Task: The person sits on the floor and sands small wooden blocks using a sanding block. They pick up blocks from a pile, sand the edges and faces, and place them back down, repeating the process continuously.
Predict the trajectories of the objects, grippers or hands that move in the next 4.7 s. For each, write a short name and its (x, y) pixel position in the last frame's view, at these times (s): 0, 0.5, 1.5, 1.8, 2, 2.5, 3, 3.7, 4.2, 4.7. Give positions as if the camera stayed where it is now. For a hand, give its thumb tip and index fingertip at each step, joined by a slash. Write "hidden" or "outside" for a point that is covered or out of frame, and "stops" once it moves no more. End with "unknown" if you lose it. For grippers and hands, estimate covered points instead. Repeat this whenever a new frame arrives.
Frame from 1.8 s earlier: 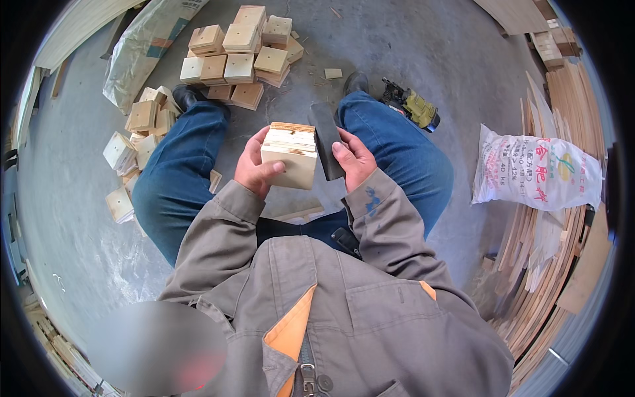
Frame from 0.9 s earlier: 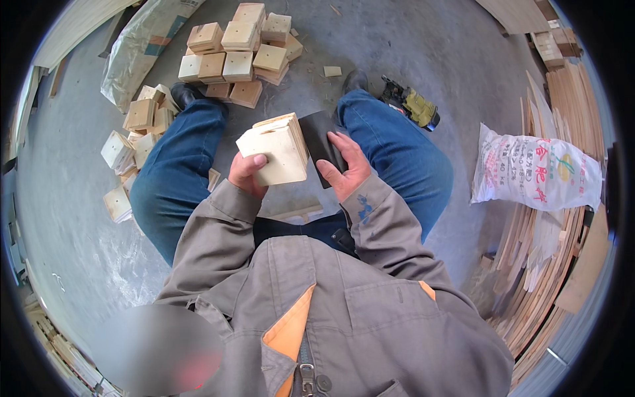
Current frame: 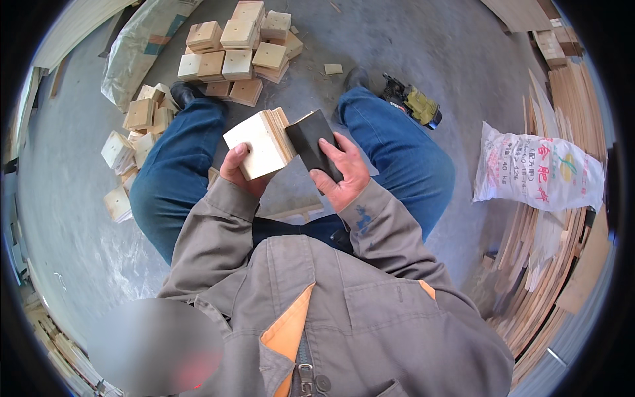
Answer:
layered plywood block: (260, 143) (273, 153) (297, 165) (289, 177) (298, 168) (295, 163) (288, 182) (282, 170) (290, 152) (251, 142)
dark gray sanding block: (315, 147) (320, 138) (336, 153) (294, 151) (334, 155) (335, 137) (296, 159) (297, 147) (344, 143) (345, 130)
left hand: (242, 146)/(263, 125) (259, 156)/(277, 136) (294, 192)/(288, 142) (299, 200)/(297, 153) (296, 195)/(293, 145) (287, 186)/(287, 138) (295, 193)/(295, 147) (295, 190)/(287, 143) (291, 176)/(276, 131) (247, 157)/(237, 124)
right hand: (314, 177)/(324, 143) (317, 162)/(329, 130) (343, 179)/(344, 144) (310, 183)/(301, 147) (347, 185)/(343, 151) (343, 169)/(341, 134) (312, 189)/(301, 153) (313, 177)/(307, 140) (346, 156)/(355, 130) (353, 134)/(359, 118)

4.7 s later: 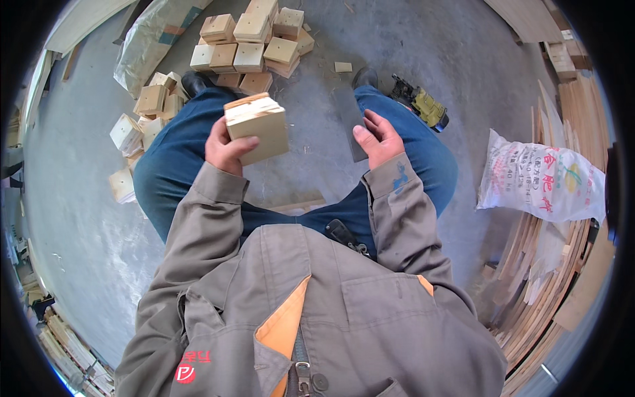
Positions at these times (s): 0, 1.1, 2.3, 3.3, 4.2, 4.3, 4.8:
layered plywood block: (257, 128) (178, 210) (225, 201) (218, 204) hidden hidden hidden
dark gray sanding block: (350, 123) (385, 116) (371, 124) (368, 125) (426, 88) (415, 76) (425, 86)
left hand: (252, 141)/(245, 111) (171, 214)/(167, 205) (223, 200)/(209, 201) (215, 216)/(212, 215) (180, 192)/(179, 188) (162, 185)/(162, 180) (171, 49)/(157, 38)
right hand: (357, 127)/(364, 113) (407, 118)/(388, 106) (384, 123)/(376, 119) (374, 124)/(374, 120) (462, 115)/(422, 68) (449, 94)/(410, 56) (440, 98)/(423, 69)

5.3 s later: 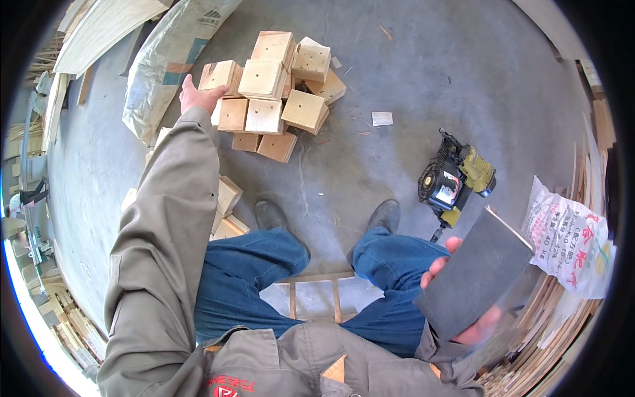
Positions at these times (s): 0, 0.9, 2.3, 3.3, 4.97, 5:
dark gray sanding block: (476, 275) (458, 282) (449, 313) (399, 296) (360, 261) (349, 275)
layered plywood block: (220, 78) (218, 106) (403, 265) (343, 239) (324, 247) (319, 245)
left hand: (224, 88)/(186, 76) (195, 114)/(206, 123) (356, 292)/(386, 258) (313, 253)/(345, 228) (298, 258)/(327, 230) (295, 258)/(326, 228)
right hand: (495, 312)/(471, 232) (463, 305)/(468, 249) (448, 319)/(455, 290) (376, 321)/(434, 270) (348, 281)/(376, 249) (342, 294)/(368, 266)

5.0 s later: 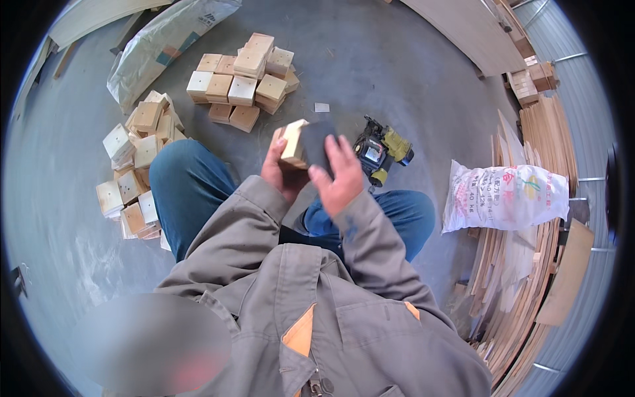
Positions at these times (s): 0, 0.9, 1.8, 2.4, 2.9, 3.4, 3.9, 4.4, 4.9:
dark gray sanding block: (320, 149) (344, 147) (327, 159) (331, 153) (311, 156) (365, 165) (356, 164) (345, 165) (344, 172)
layered plywood block: (294, 145) (307, 154) (300, 149) (303, 154) (293, 147) (317, 160) (317, 158) (311, 153) (298, 151)
left hand: (282, 140)/(299, 133) (290, 145)/(308, 141) (285, 142)/(304, 139) (292, 143)/(310, 141) (285, 144)/(306, 141) (309, 148)/(319, 145) (305, 149)/(314, 143) (297, 145)/(308, 147) (281, 140)/(297, 141)
right hand: (315, 170)/(333, 138) (336, 156)/(354, 132) (321, 183)/(336, 151) (323, 175)/(340, 145) (308, 182)/(321, 148) (365, 165)/(374, 154) (364, 167)/(361, 152) (351, 169)/(350, 154) (334, 195)/(353, 168)

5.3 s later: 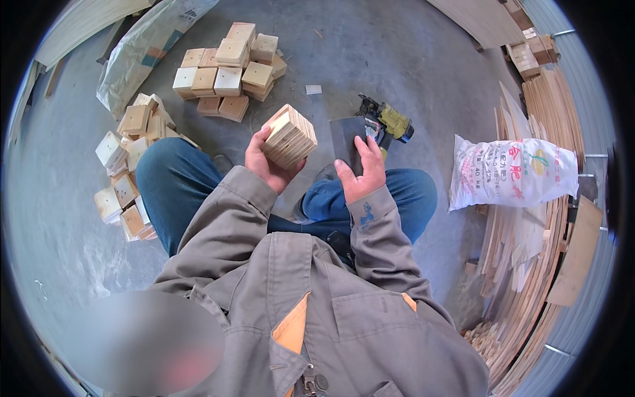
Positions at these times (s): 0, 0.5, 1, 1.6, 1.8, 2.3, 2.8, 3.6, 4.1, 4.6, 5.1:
dark gray sanding block: (349, 145) (346, 149) (323, 152) (325, 127) (311, 149) (305, 143) (313, 138) (318, 118) (320, 136) (322, 143) (312, 142)
left hand: (266, 127)/(287, 127) (273, 130)/(291, 129) (271, 129)/(287, 130) (286, 137)/(302, 135) (275, 131)/(293, 127) (269, 131)/(290, 126) (271, 134)/(292, 130) (273, 139)/(293, 135) (274, 135)/(294, 132) (274, 135)/(296, 131) (276, 135)/(301, 130)
right hand: (337, 166)/(357, 140) (339, 169)/(355, 145) (318, 171)/(334, 143) (323, 137)/(338, 117) (308, 173)/(323, 142) (305, 167)/(317, 136) (311, 161)/(325, 131) (317, 138)/(330, 116) (317, 155)/(331, 129) (319, 163)/(332, 135) (312, 166)/(325, 135)

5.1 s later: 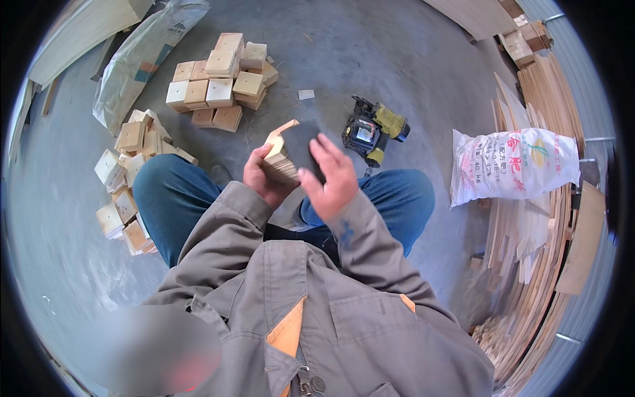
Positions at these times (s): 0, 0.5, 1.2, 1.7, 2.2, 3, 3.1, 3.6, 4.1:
dark gray sanding block: (303, 150) (298, 153) (326, 127) (299, 150) (347, 150) (317, 156) (319, 156) (322, 155) (329, 166)
layered plywood block: (281, 154) (279, 154) (297, 159) (279, 162) (303, 158) (285, 159) (288, 157) (282, 157) (294, 160)
left hand: (267, 145)/(293, 138) (267, 145)/(291, 139) (278, 149)/(304, 145) (269, 145)/(293, 141) (279, 149)/(303, 143) (261, 139)/(284, 144) (266, 140)/(288, 147) (267, 144)/(280, 144) (275, 151)/(294, 146)
right hand: (304, 174)/(315, 142) (300, 179)/(309, 147) (322, 146)/(337, 122) (300, 179)/(310, 145) (351, 149)/(352, 139) (322, 164)/(322, 144) (323, 162)/(323, 144) (325, 162)/(329, 145) (328, 150)/(336, 139)

